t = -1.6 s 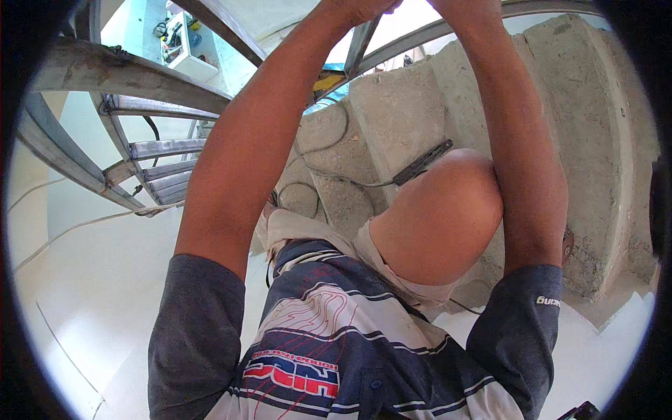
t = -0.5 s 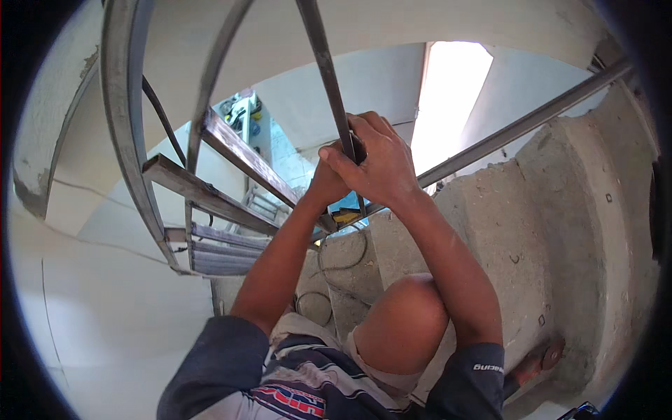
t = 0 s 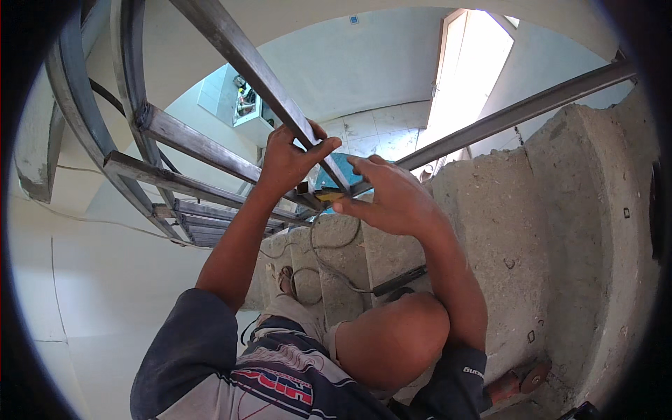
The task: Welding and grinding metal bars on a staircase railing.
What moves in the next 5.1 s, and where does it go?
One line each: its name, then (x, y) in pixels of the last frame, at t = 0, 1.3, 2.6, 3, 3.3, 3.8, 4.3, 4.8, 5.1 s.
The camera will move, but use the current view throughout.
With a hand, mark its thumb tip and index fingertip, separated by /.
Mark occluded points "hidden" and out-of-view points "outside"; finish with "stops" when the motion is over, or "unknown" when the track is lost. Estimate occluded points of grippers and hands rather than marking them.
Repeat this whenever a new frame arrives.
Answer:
rectangular steel tube: (286, 110) (292, 120) (473, 241) (488, 284) (506, 292) (458, 328) (461, 322) (446, 312) (447, 325)
red and black angle grinder: (508, 385) (508, 385) (508, 385) (508, 385) (508, 385) (508, 385) (504, 388) (500, 381) (496, 392)
left hand: (337, 144)/(321, 141) (338, 148)/(317, 139) (614, 115)/(576, 154) unknown
right hand: (339, 206)/(358, 159) (360, 254)/(380, 234) (514, 408)/(524, 402) (460, 380)/(485, 390) (472, 332)/(498, 340) (469, 341)/(477, 340) (491, 386)/(498, 399) (488, 376)/(496, 385) (492, 382)/(501, 391)

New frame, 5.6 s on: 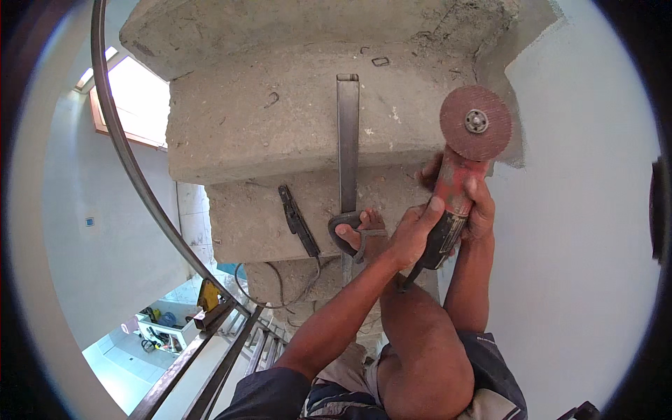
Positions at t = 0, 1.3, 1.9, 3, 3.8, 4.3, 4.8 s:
red and black angle grinder: (458, 184) (444, 141) (425, 109) (420, 110) (427, 122) (414, 124) (412, 129)
left hand: (437, 196)/(449, 219) (443, 180)/(460, 187) (417, 134)/(447, 133) (403, 131)/(444, 129) (407, 135)/(446, 137) (396, 139)/(449, 139) (390, 142)/(443, 140)
right hand: (474, 176)/(451, 154) (438, 128)/(445, 131) (400, 109)/(415, 88) (386, 111)/(417, 87) (394, 109)/(419, 89) (383, 115)/(418, 91) (376, 122)/(411, 99)

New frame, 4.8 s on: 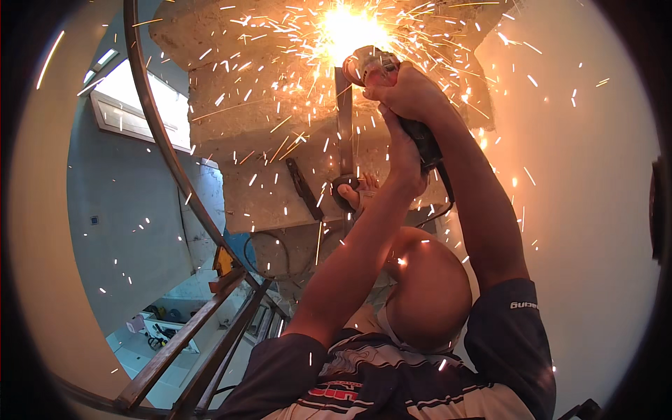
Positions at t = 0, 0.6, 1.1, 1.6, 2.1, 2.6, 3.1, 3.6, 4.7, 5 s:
red and black angle grinder: (397, 100) (381, 98) (410, 110) (401, 108) (402, 106) (405, 111) (404, 106) (405, 103) (417, 109) (408, 106)
left hand: (380, 109)/(423, 109) (366, 111)/(409, 108) (395, 121)/(426, 124) (384, 117)/(424, 121) (384, 119)/(425, 122) (389, 127)/(420, 130) (390, 117)/(419, 120) (390, 115)/(421, 118) (406, 120)/(429, 132) (397, 119)/(423, 125)
right hand: (368, 96)/(396, 79) (352, 98)/(380, 81) (385, 104)/(413, 90) (373, 101)/(401, 87) (372, 105)/(400, 89) (380, 111)/(408, 94) (382, 100)/(405, 86) (382, 99)/(398, 87) (396, 103)/(410, 96) (391, 102)/(407, 90)

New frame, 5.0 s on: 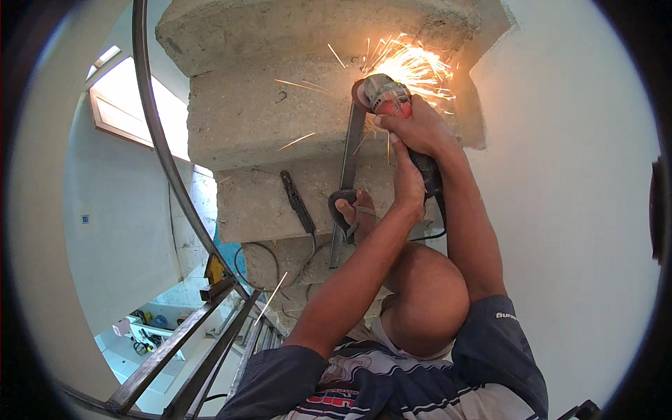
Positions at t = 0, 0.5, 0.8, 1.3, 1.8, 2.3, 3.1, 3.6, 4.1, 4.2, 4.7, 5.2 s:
red and black angle grinder: (403, 125) (410, 125) (408, 122) (404, 120) (397, 121) (410, 123) (426, 126) (423, 124) (423, 120) (420, 119) (421, 113) (421, 110)
left hand: (392, 137)/(416, 143) (398, 135)/(422, 142) (398, 131)/(425, 136) (392, 127)/(424, 134) (386, 131)/(417, 135) (396, 135)/(425, 148) (415, 137)/(433, 151) (410, 131)/(431, 145) (408, 121)/(435, 138) (405, 119)/(434, 134) (407, 114)/(435, 125) (406, 109)/(434, 125)
right hand: (386, 120)/(402, 108) (390, 120)/(404, 111) (384, 116)/(400, 110) (378, 117)/(389, 106) (378, 119)/(392, 105) (387, 121)/(402, 112) (405, 120)/(417, 122) (399, 114)/(409, 116) (394, 109)/(409, 114) (391, 107)/(405, 111) (395, 103)/(409, 102) (393, 100)/(406, 97)

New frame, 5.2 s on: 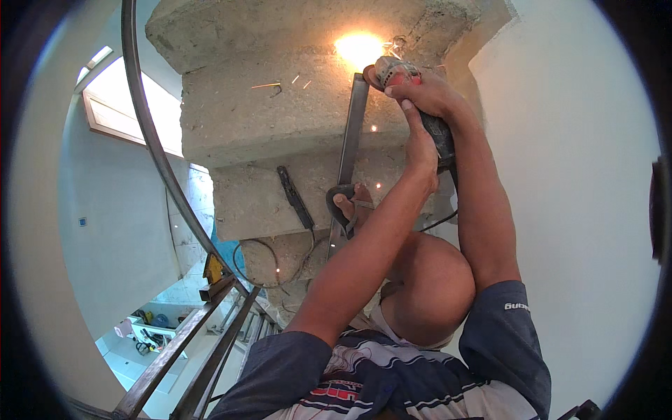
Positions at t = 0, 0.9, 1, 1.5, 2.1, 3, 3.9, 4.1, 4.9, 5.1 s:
red and black angle grinder: (418, 103) (409, 99) (409, 100) (401, 95) (404, 98) (422, 108) (412, 106) (408, 107) (385, 98) (386, 98)
left hand: (402, 103)/(431, 118) (395, 99)/(425, 112) (395, 100)/(425, 112) (384, 98)/(418, 104) (392, 102)/(421, 109) (407, 111)/(426, 121) (399, 108)/(420, 116) (395, 111)/(417, 119) (375, 107)/(406, 106) (374, 107)/(404, 104)
right hand: (389, 94)/(402, 90) (382, 93)/(398, 86) (381, 92)/(397, 85) (371, 92)/(387, 80) (380, 93)/(397, 79) (397, 98)/(407, 96) (388, 94)/(399, 94) (383, 96)/(397, 91) (362, 92)/(384, 74) (363, 93)/(386, 75)

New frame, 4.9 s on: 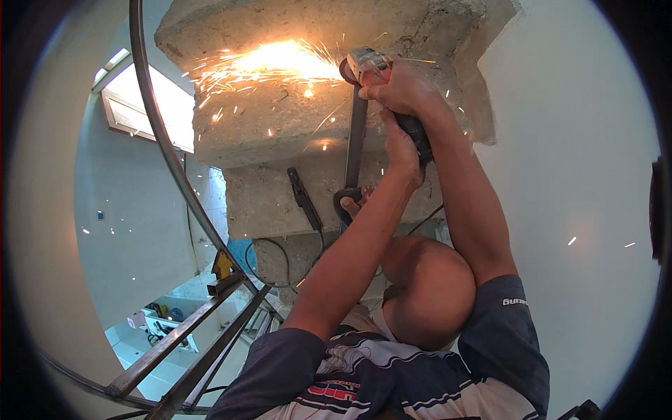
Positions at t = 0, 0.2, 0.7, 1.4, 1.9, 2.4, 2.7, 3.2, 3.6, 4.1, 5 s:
rectangular steel tube: (353, 167) (353, 167) (353, 167) (353, 167) (353, 167) (353, 167) (352, 160) (295, 179) (194, 248) (174, 286) (168, 285)
red and black angle grinder: (390, 99) (390, 98) (396, 94) (414, 88) (418, 94) (413, 92) (413, 91) (414, 88) (408, 79) (421, 81) (324, 131)
left hand: (378, 107)/(412, 106) (378, 107)/(410, 104) (383, 101)/(415, 103) (417, 106)/(406, 124) (433, 136)/(419, 134) (404, 150)/(380, 142) (361, 155)/(346, 160) (312, 179)/(315, 190) (214, 249)/(221, 253) (84, 233)/(104, 232) (71, 258)/(90, 235)
right hand: (365, 92)/(389, 74) (366, 94)/(391, 75) (371, 89)/(393, 73) (416, 79)/(414, 90) (409, 101)/(411, 100) (405, 106)/(423, 92) (405, 102)/(420, 88) (408, 100)/(414, 87) (399, 89)/(420, 74) (403, 82)/(418, 64) (219, 179)/(208, 150)

